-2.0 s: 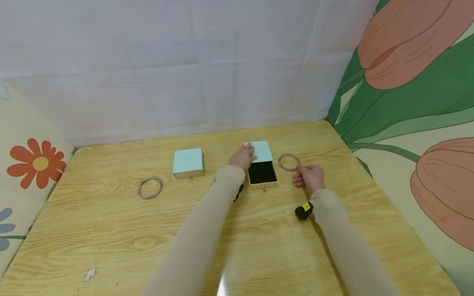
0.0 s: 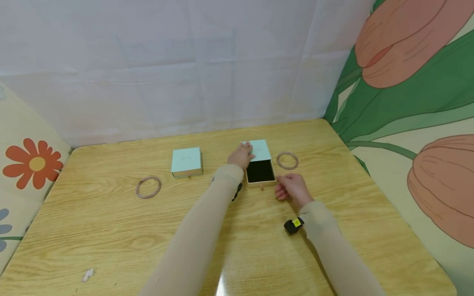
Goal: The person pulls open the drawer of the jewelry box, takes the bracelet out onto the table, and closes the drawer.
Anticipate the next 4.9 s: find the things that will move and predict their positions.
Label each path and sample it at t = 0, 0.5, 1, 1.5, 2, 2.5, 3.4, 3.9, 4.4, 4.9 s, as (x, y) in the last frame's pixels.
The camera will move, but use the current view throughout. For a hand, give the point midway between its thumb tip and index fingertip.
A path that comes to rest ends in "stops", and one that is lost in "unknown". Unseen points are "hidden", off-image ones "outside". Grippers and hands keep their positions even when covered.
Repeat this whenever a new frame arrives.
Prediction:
right hand: (279, 182) (273, 189) (264, 191) (262, 190) (264, 188) (263, 186) (263, 185) (263, 183) stops

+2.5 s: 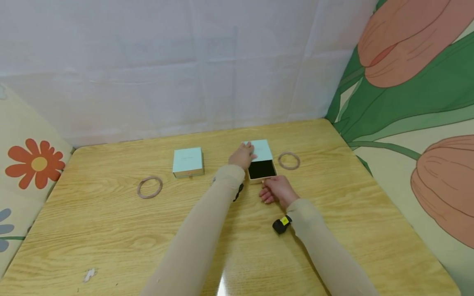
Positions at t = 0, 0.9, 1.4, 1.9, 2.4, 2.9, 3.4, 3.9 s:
right hand: (264, 187) (264, 186) (264, 184) (263, 182) (263, 181) (262, 179) stops

